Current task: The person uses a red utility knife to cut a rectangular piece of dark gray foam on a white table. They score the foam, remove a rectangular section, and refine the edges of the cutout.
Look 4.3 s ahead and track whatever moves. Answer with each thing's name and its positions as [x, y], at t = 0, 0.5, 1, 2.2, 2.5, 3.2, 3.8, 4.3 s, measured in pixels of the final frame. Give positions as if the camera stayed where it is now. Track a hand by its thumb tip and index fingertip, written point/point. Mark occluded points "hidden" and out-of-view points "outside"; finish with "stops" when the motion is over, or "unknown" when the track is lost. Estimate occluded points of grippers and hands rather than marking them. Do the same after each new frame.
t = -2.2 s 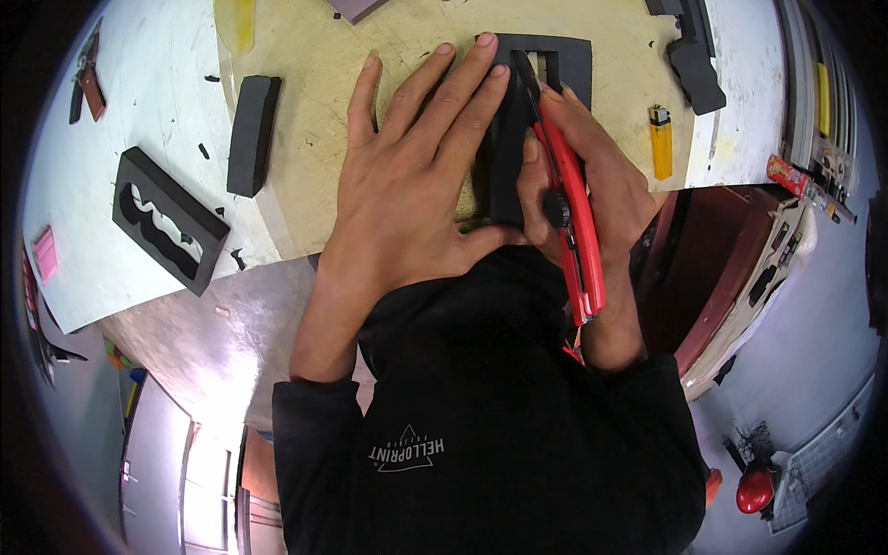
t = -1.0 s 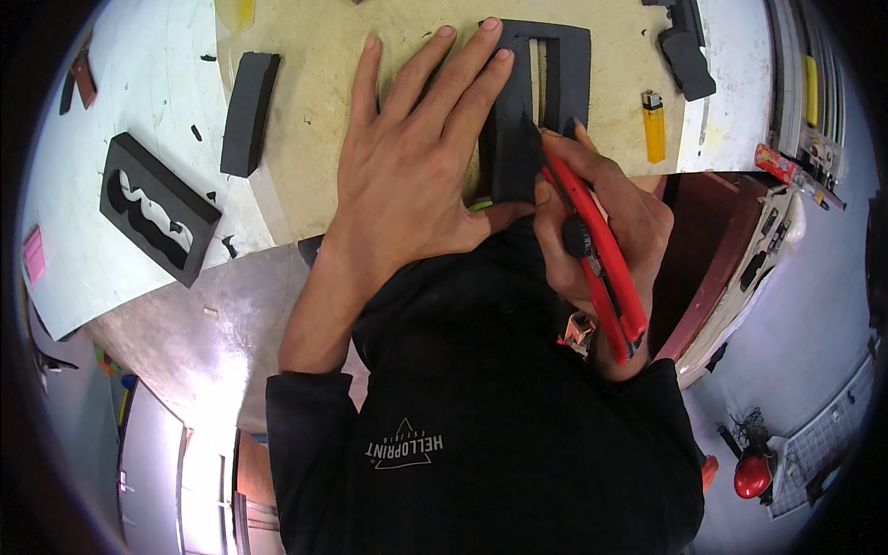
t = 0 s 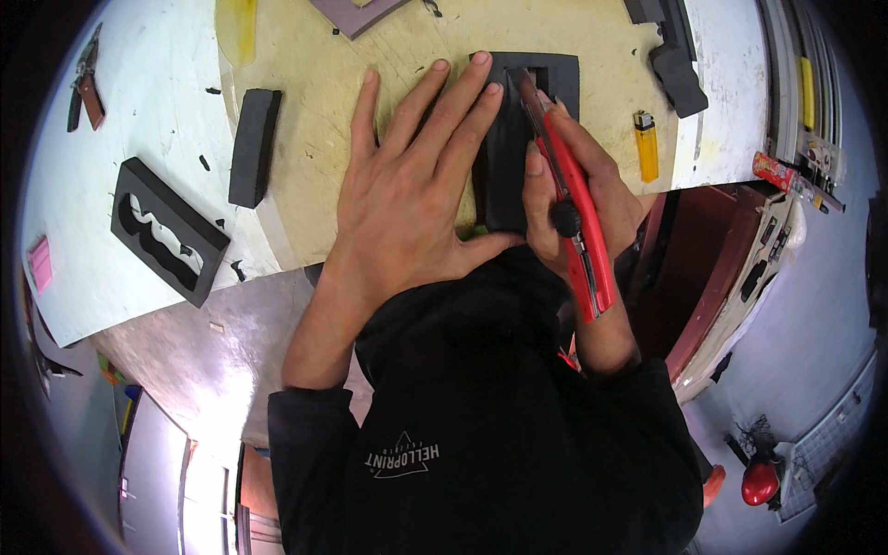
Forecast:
red utility knife: [572, 205] [561, 213] [545, 208] [580, 262] [589, 266] [640, 296] [612, 279] [553, 223]
dark gray foam block with rectangular cutout: [519, 139] [515, 139] [512, 134] [524, 138] [526, 139] [545, 174] [496, 70] [474, 50]
left hand: [501, 227]/[496, 89] [493, 227]/[492, 92] [495, 223]/[492, 91] [500, 223]/[497, 95] [502, 225]/[497, 97] [473, 234]/[436, 202] [474, 79]/outside [493, 74]/outside
right hand: [533, 153]/[552, 114] [531, 157]/[539, 120] [517, 152]/[526, 109] [539, 218]/[537, 168] [541, 216]/[541, 170] [624, 275]/[623, 229] [565, 379]/[614, 220] [539, 239]/[566, 180]

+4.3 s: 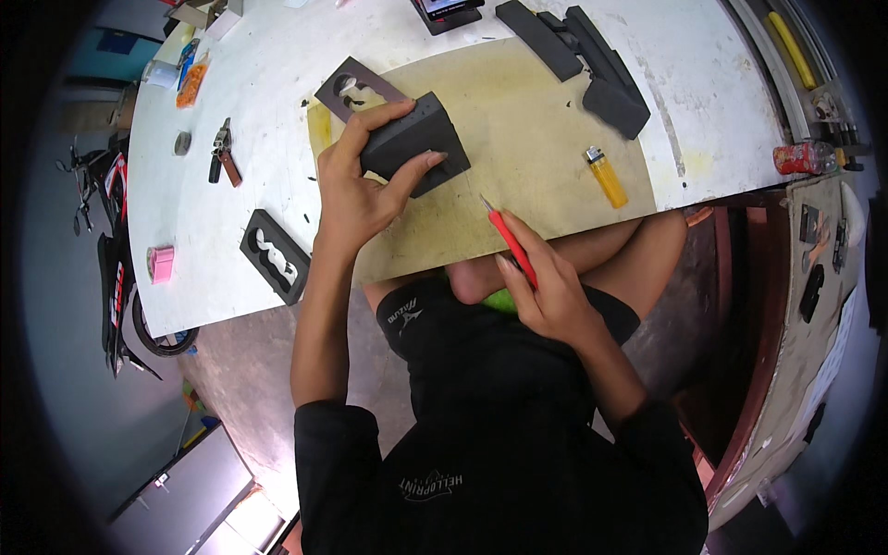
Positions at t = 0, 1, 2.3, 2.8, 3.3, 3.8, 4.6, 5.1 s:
red utility knife: [511, 246] [495, 220] [476, 189] [476, 192] [490, 203] [478, 192] [486, 202] [477, 191]
left hand: [434, 154]/[408, 106] [428, 140]/[400, 92] [446, 144]/[408, 95] [450, 151]/[417, 105] [443, 142]/[409, 96] [440, 147]/[404, 101] [449, 148]/[389, 104] [449, 160]/[438, 145]
right hand: [508, 261]/[508, 210] [496, 241]/[490, 189] [483, 227]/[488, 183] [490, 233]/[492, 189] [497, 234]/[497, 190] [486, 230]/[489, 187] [498, 238]/[496, 195] [487, 227]/[488, 188]

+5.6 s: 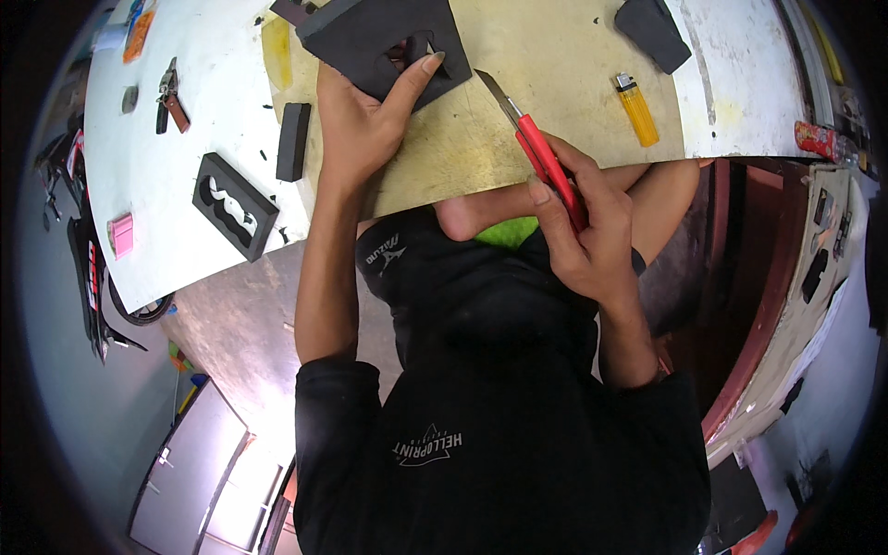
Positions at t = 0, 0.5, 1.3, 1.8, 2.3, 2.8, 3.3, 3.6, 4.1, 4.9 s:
red utility knife: [541, 155] [550, 99] [554, 122] [564, 148] [564, 193] [566, 244] [666, 126] [616, 124] [581, 130] [572, 130]
dark gray foam block with rectangular cutout: [388, 47] [430, 99] [442, 155] [443, 202] [470, 291] [493, 330] [547, 148] [496, 138] [467, 142] [460, 143]
thin dark gray foam strip: hidden hidden [485, 180] [460, 202] [427, 176] [394, 150] [361, 126] [343, 109] stops
left hand: [433, 59]/[406, 36] [486, 116]/[464, 96] [400, 173]/[453, 140] [433, 224]/[435, 188] [421, 312]/[436, 252] [394, 318]/[397, 302] [347, 140]/[349, 105] [385, 131]/[393, 81] [497, 124]/[464, 106] [477, 131]/[455, 111]
right hand: [530, 187]/[539, 142] [501, 157]/[522, 109] [527, 193]/[514, 138] [535, 230]/[515, 175] [549, 287]/[531, 229] [557, 327]/[543, 282] [620, 194]/[622, 146] [563, 186]/[564, 137] [536, 184]/[537, 143] [530, 183]/[527, 143]

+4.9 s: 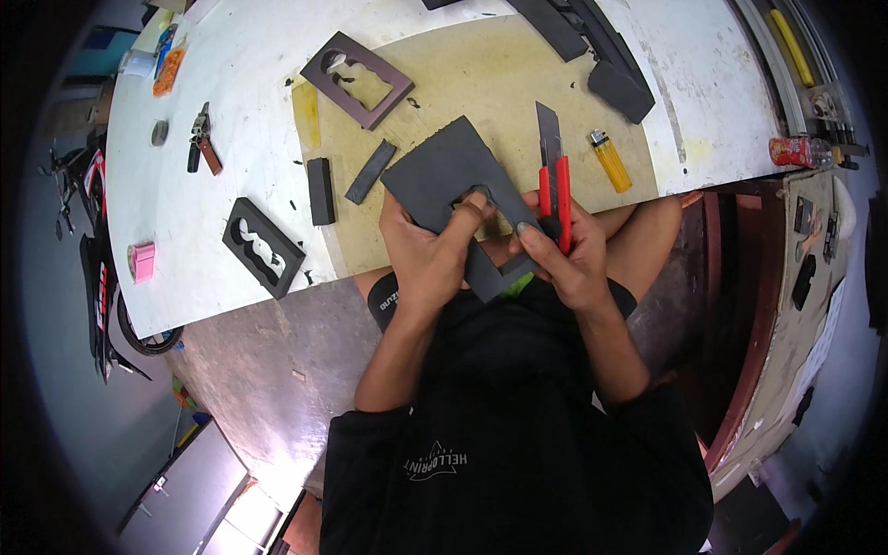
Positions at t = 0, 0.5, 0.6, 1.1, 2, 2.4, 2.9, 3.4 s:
red utility knife: [554, 185] [549, 184] [549, 184] [551, 184] [552, 185] [573, 169] [603, 163] [561, 213]
dark gray foam block with rectangular cutout: [462, 201] [457, 199] [458, 200] [458, 191] [459, 193] [465, 206] [485, 208] [479, 185]
left hand: [475, 191]/[457, 175] [498, 206]/[456, 177] [497, 208]/[456, 179] [507, 219]/[465, 184] [511, 237]/[461, 180] [418, 188]/[378, 141] [446, 252]/[430, 182] [436, 238]/[424, 178]
right hand: [520, 232]/[518, 199] [514, 234]/[516, 201] [515, 234]/[516, 201] [522, 233]/[515, 191] [535, 236]/[514, 201] [530, 221]/[538, 181] [611, 165]/[579, 138] [574, 212]/[555, 190]

